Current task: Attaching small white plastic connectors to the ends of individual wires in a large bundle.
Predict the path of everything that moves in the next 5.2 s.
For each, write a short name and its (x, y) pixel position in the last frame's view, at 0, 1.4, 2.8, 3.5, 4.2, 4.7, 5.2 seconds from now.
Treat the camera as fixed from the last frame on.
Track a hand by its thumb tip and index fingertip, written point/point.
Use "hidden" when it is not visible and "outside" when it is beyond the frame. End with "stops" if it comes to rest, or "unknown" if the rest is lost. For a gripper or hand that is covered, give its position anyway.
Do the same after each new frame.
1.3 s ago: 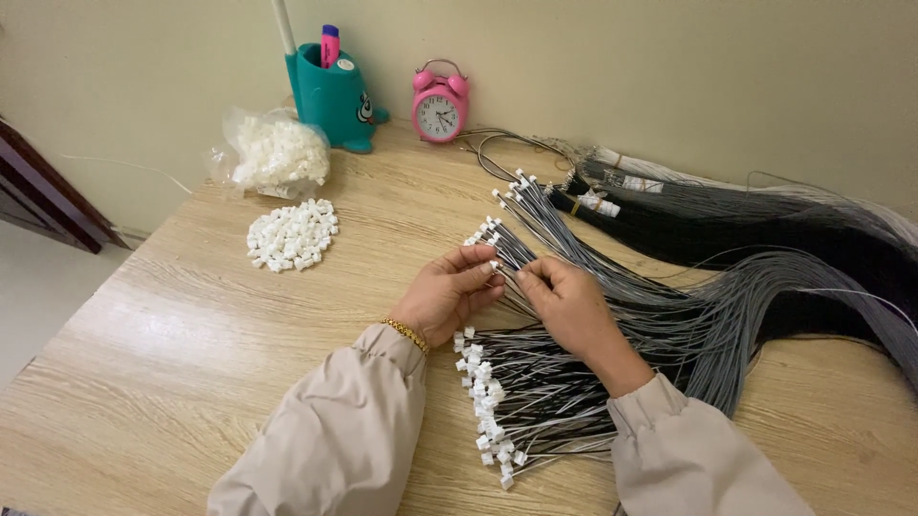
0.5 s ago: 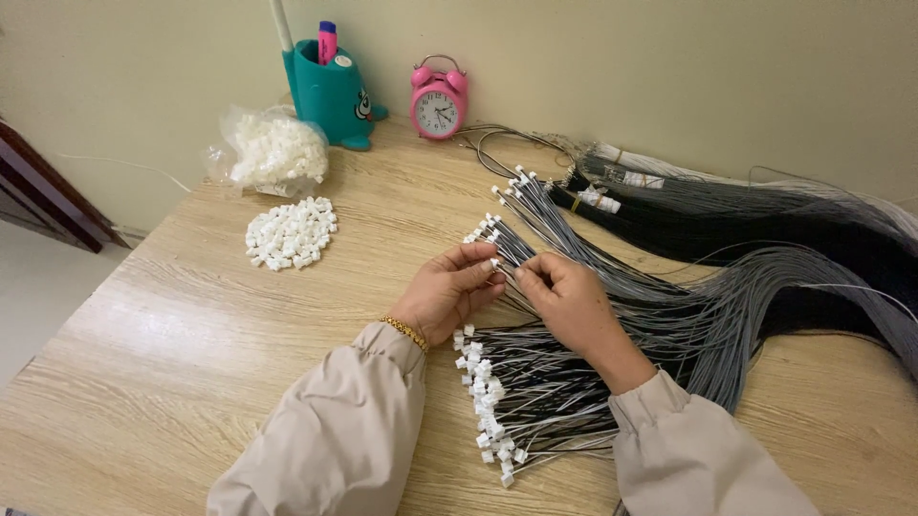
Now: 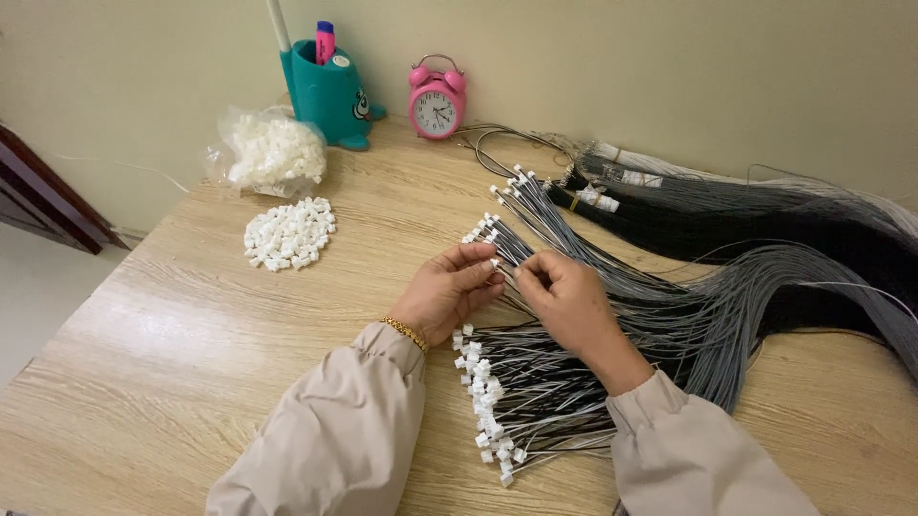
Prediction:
gray wire with metal tip: hidden hidden hidden outside (637, 457) (515, 270) (512, 273)
right hand: (519, 271)/(516, 281) (518, 272)/(513, 277) (551, 307)/(545, 302) outside (629, 465)/(621, 469) (512, 273)/(512, 271) (512, 277)/(508, 278)

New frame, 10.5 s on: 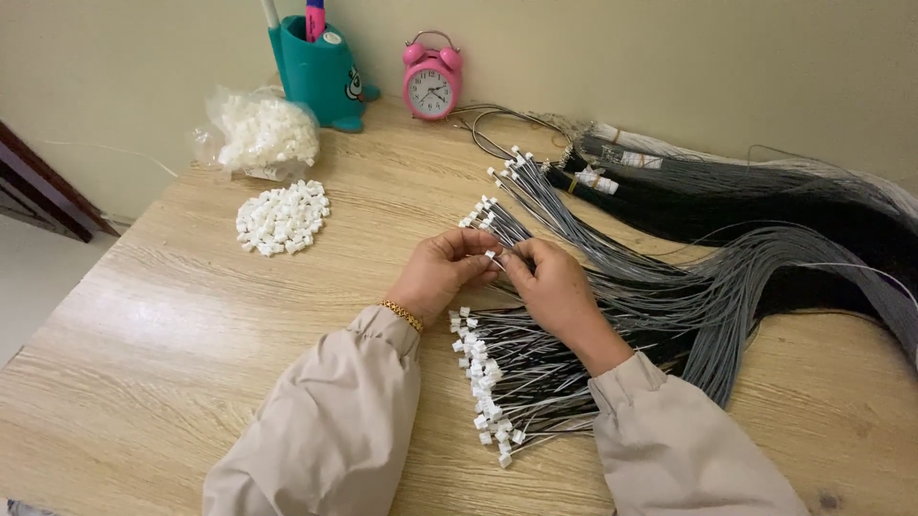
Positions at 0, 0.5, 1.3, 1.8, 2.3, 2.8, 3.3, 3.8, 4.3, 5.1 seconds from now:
wires with white connector: hidden hidden (468, 312) (475, 280) (486, 255) (483, 255) (486, 252) stops
wires with white connector: hidden hidden (455, 316) (462, 282) (468, 254) (467, 255) (468, 258) hidden hidden hidden
left hand: (489, 261)/(494, 238) (481, 252)/(485, 231) (458, 268)/(481, 243) (464, 227)/(491, 237) (497, 254)/(496, 251) (488, 261)/(495, 248) (481, 269)/(498, 238) (487, 257)/(499, 245) (493, 254)/(498, 247) (484, 250)/(497, 247)
right hand: (504, 260)/(509, 258) (496, 286)/(490, 279) (509, 319)/(510, 307) (506, 296)/(510, 293) (515, 277)/(516, 278) (511, 269)/(512, 267) (509, 272)/(509, 275) (507, 271)/(513, 275) (515, 254)/(505, 263) (513, 258)/(516, 255)

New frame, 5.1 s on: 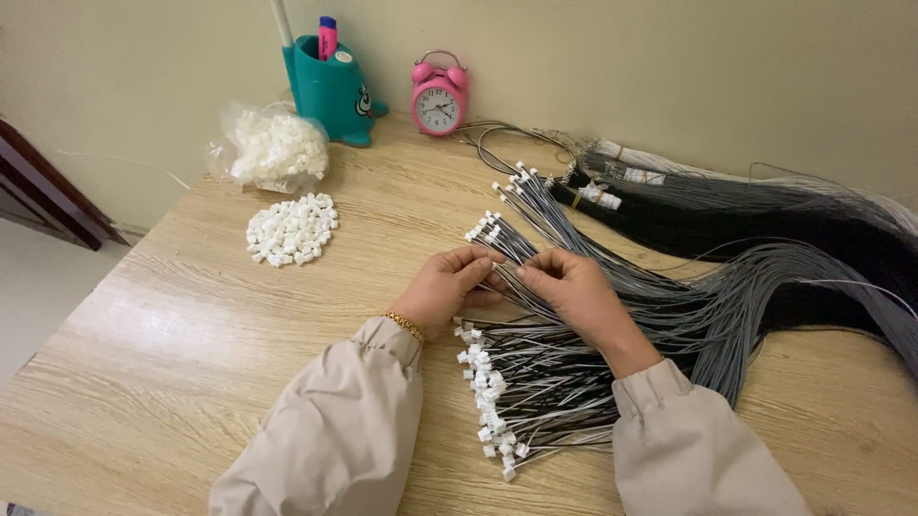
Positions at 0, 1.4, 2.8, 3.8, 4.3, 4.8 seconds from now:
right hand: (518, 271)/(521, 268) (519, 274)/(520, 279) (511, 270)/(515, 275) (513, 263)/(512, 264) (520, 256)/(511, 250) (509, 274)/(507, 275)

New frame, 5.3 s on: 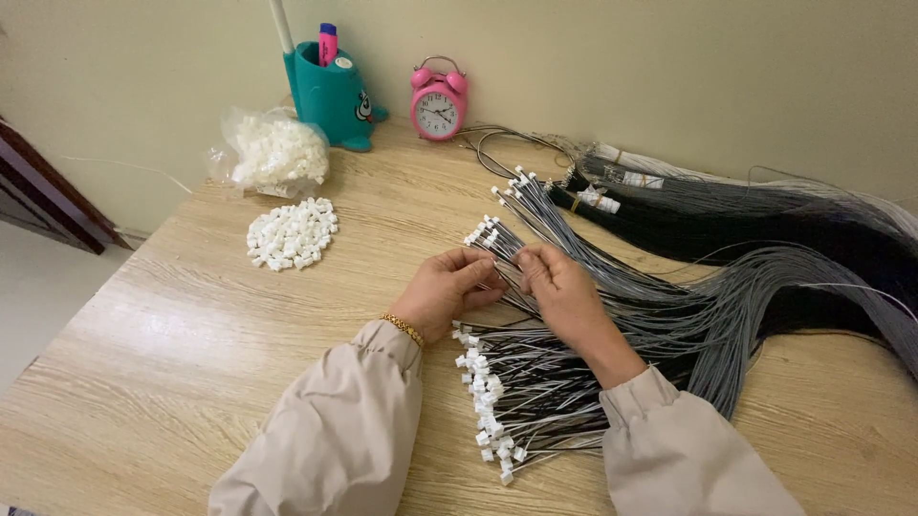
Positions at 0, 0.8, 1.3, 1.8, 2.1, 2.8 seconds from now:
wires with white connector: (492, 268) (493, 264) (493, 263) (493, 263) (494, 262) (507, 245)
right hand: (524, 254)/(515, 261) (511, 275)/(515, 274) (518, 268)/(516, 276) (517, 271)/(515, 277) (515, 269)/(514, 277) (535, 266)/(535, 254)

